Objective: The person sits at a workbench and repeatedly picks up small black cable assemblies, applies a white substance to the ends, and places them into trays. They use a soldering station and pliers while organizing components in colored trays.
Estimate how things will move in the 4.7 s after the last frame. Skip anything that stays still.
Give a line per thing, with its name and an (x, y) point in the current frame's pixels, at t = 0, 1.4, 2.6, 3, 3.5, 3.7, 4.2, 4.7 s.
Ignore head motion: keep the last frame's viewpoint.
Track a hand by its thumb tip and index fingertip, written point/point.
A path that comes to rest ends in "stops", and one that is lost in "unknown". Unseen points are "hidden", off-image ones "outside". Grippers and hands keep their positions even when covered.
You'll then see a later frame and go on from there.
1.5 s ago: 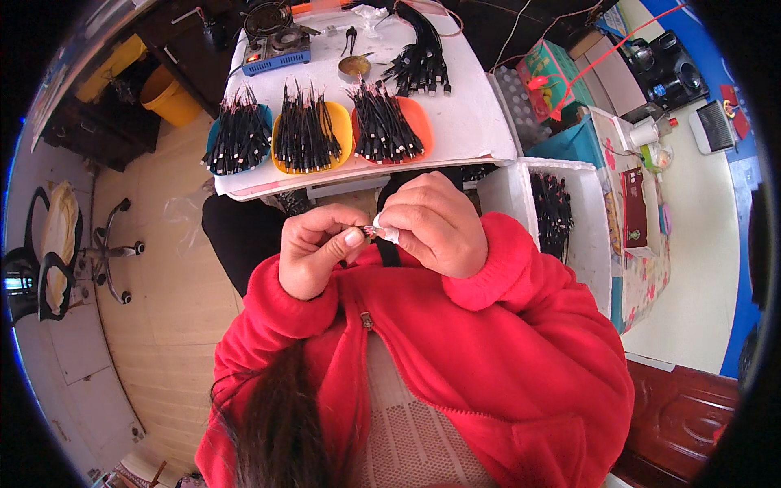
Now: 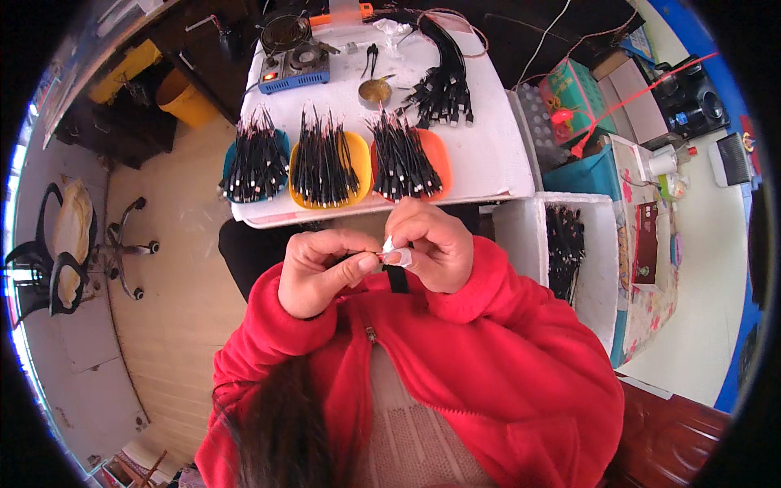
black multi-head cable assembly: (378, 256) (365, 79) (292, 60) (280, 73) (556, 227) (670, 259) (570, 237) hidden
left hand: (370, 263)/(381, 259) (369, 82)/(369, 77) (291, 65)/(291, 61) (284, 75)/(286, 74) (425, 188)/(434, 150) (377, 210)/(388, 192) (283, 215)/(286, 207) (267, 148)/(261, 148)
right hand: (388, 260)/(393, 250) (401, 203)/(397, 209) (391, 209)/(390, 212) (395, 201)/(385, 205) (556, 242)/(533, 224) (658, 296)/(650, 285) (573, 234)/(577, 236) (337, 168)/(352, 170)

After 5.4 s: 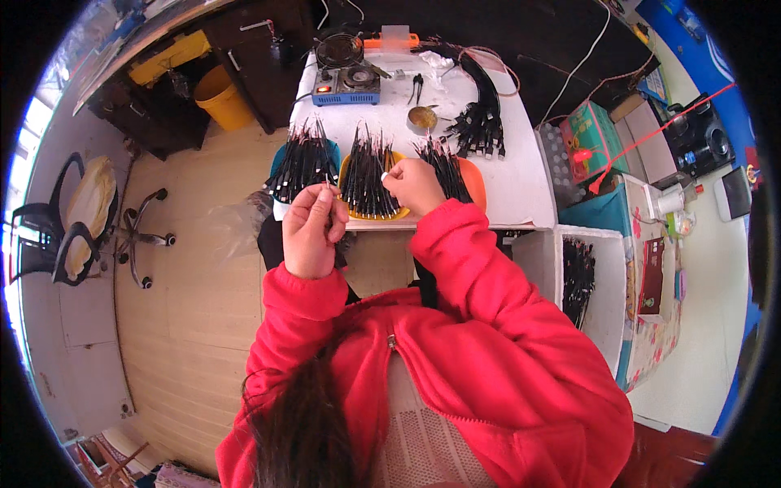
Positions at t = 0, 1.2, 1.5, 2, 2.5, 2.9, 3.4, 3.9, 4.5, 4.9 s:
short black cable: (333, 201) (421, 240) (423, 242) (428, 256) (429, 249) (429, 241) (419, 235) (405, 252) (410, 242) (435, 253)
short black cable: (388, 189) (431, 235) (437, 237) (432, 254) (432, 248) (430, 241) (421, 233) (407, 254) (414, 245) (438, 256)
short black cable: hidden hidden hidden hidden hidden hidden hidden (457, 193) (459, 225) (441, 250)
left hand: (324, 191)/(335, 191) (415, 242)/(426, 244) (418, 243)/(428, 245) (421, 253)/(434, 263) (426, 256)/(434, 246) (422, 244)/(433, 247) (414, 241)/(422, 243) (404, 223)/(413, 222) (399, 211)/(411, 205) (431, 230)/(443, 219)
right hand: (385, 180)/(391, 184) (437, 246)/(435, 233) (451, 239)/(442, 229) (450, 236)/(438, 233) (446, 230)/(435, 231) (442, 235)/(435, 231) (457, 193)/(453, 186) (465, 182)/(467, 184) (463, 198)/(460, 198) (446, 252)/(441, 250)

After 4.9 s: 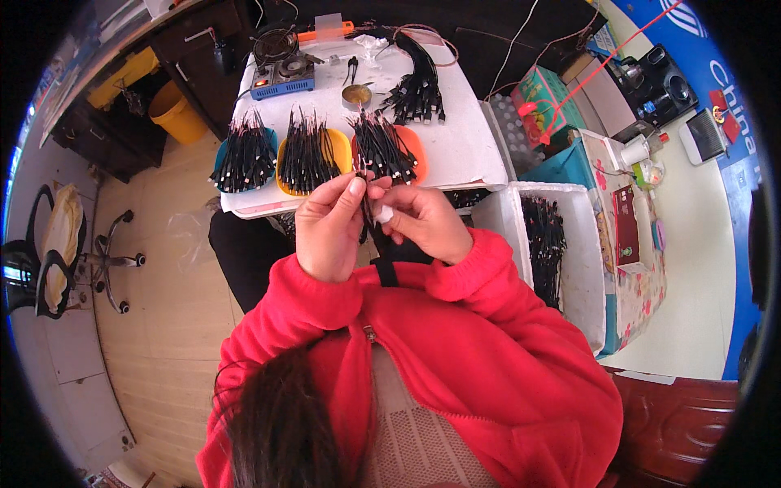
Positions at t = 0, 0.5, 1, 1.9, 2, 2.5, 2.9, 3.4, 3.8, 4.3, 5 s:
short black cable: (365, 210) (371, 191) (376, 208) (352, 208) (351, 207) (332, 192) (341, 197) (351, 200) (344, 204) (339, 201) (293, 183)
short black cable: (369, 212) hidden hidden hidden hidden (335, 193) (344, 199) (354, 200) (356, 203) (354, 196) hidden
short black cable: (372, 207) (374, 191) (380, 207) (351, 199) (350, 199) (337, 196) (347, 200) (358, 201) (361, 194) (356, 195) hidden
long black USB cable: hidden hidden hidden (431, 88) (431, 87) (427, 131) (381, 179) (365, 173) (350, 162) (348, 159) (331, 225)
left hand: (356, 186)/(367, 174) (366, 199)/(366, 186) (371, 206)/(385, 201) (355, 191)/(362, 200) (353, 188)/(360, 197) (313, 152)/(329, 151) (315, 158)/(328, 154) (311, 162)/(325, 155) (311, 165)/(323, 159) (312, 169)/(327, 163) (267, 141)/(284, 138)
right hand: (380, 209)/(376, 210) (382, 183)/(381, 175) (393, 185)/(386, 188) (433, 94)/(441, 96) (433, 94)/(440, 96) (429, 123)/(429, 126) (379, 217)/(388, 216) (363, 227)/(371, 197) (374, 216)/(373, 211) (375, 217)/(371, 191) (370, 256)/(377, 254)

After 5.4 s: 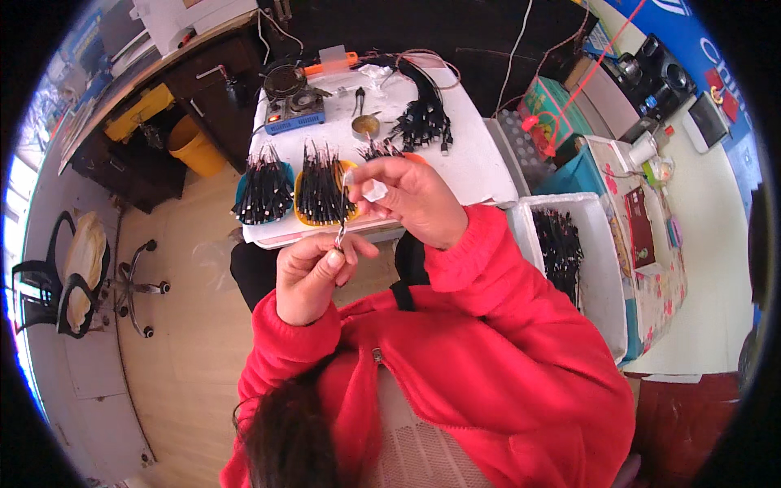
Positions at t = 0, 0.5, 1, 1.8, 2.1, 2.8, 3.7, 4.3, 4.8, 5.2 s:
short black cable: (338, 244) (366, 258) (361, 233) (376, 258) (372, 249) (352, 255) (368, 275) (362, 266) (370, 269) (368, 271)
long black USB cable: (344, 210) (377, 221) (364, 231) (378, 257) (375, 250) (335, 301) hidden hidden hidden hidden
left hand: (338, 253)/(352, 250) (361, 255)/(374, 264) (356, 241)/(370, 230) (369, 265)/(385, 267) (368, 254)/(383, 256) (353, 260)/(364, 265) (363, 278)/(373, 288) (360, 277)/(360, 266) (362, 278)/(366, 263) (363, 281)/(366, 269)
right hand: (375, 192)/(359, 190) (384, 201)/(383, 196) (379, 229)/(378, 223) (378, 237)/(370, 239) (376, 236)/(373, 233) (402, 202)/(407, 209) (394, 271)/(380, 263) (392, 271)/(388, 252) (388, 268)/(386, 264) (384, 278)/(385, 261)

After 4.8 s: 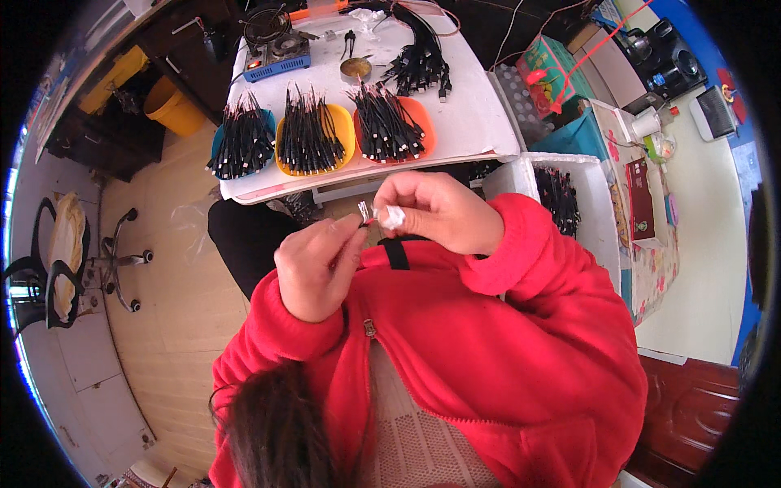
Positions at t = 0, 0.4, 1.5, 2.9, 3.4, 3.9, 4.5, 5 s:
short black cable: (364, 224) (362, 227) (353, 258) (360, 230) (356, 227) (354, 184) (351, 71) (350, 77)
left hand: (353, 234)/(358, 217) (356, 238)/(359, 225) (336, 259)/(350, 251) (342, 235)/(356, 228) (349, 233)/(356, 223) (347, 187)/(357, 178) (349, 78)/(346, 75) (349, 81)/(347, 80)
right hand: (385, 223)/(382, 218) (381, 234)/(382, 215) (377, 257)/(367, 239) (380, 237)/(378, 214) (372, 219)/(369, 213) (370, 183)/(370, 176) (362, 213)/(357, 220) (365, 204)/(362, 213)

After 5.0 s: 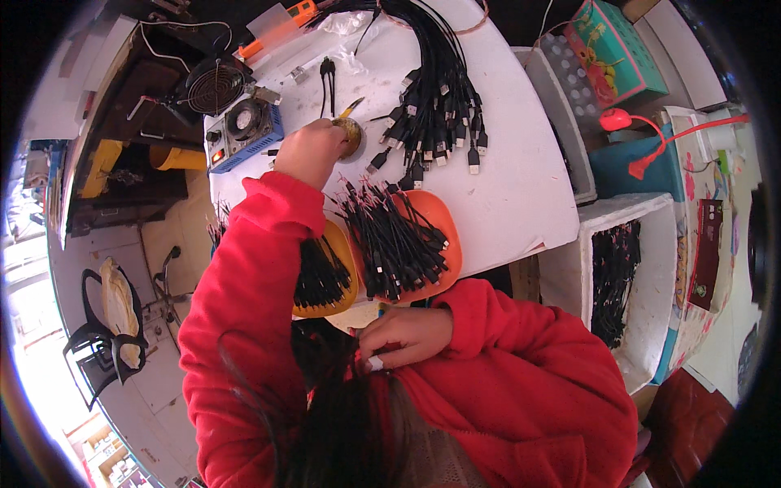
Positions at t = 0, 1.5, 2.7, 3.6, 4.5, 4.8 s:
short black cable: (342, 137) (239, 122) hidden (614, 243) hidden hidden
long black USB cable: hidden hidden (579, 455) (602, 276) hidden hidden
short black cable: hidden hidden hidden hidden (236, 256) (236, 233)
left hand: (341, 145)/(338, 140) (238, 125)/(233, 124) (380, 451)/(388, 416) (370, 336)/(380, 326) (255, 265)/(249, 258) (256, 236)/(251, 234)
right hand: (374, 368)/(374, 365) (374, 362)/(374, 358) (682, 443)/(672, 426) (614, 237)/(618, 238) (629, 220)/(626, 209) (351, 249)/(358, 242)

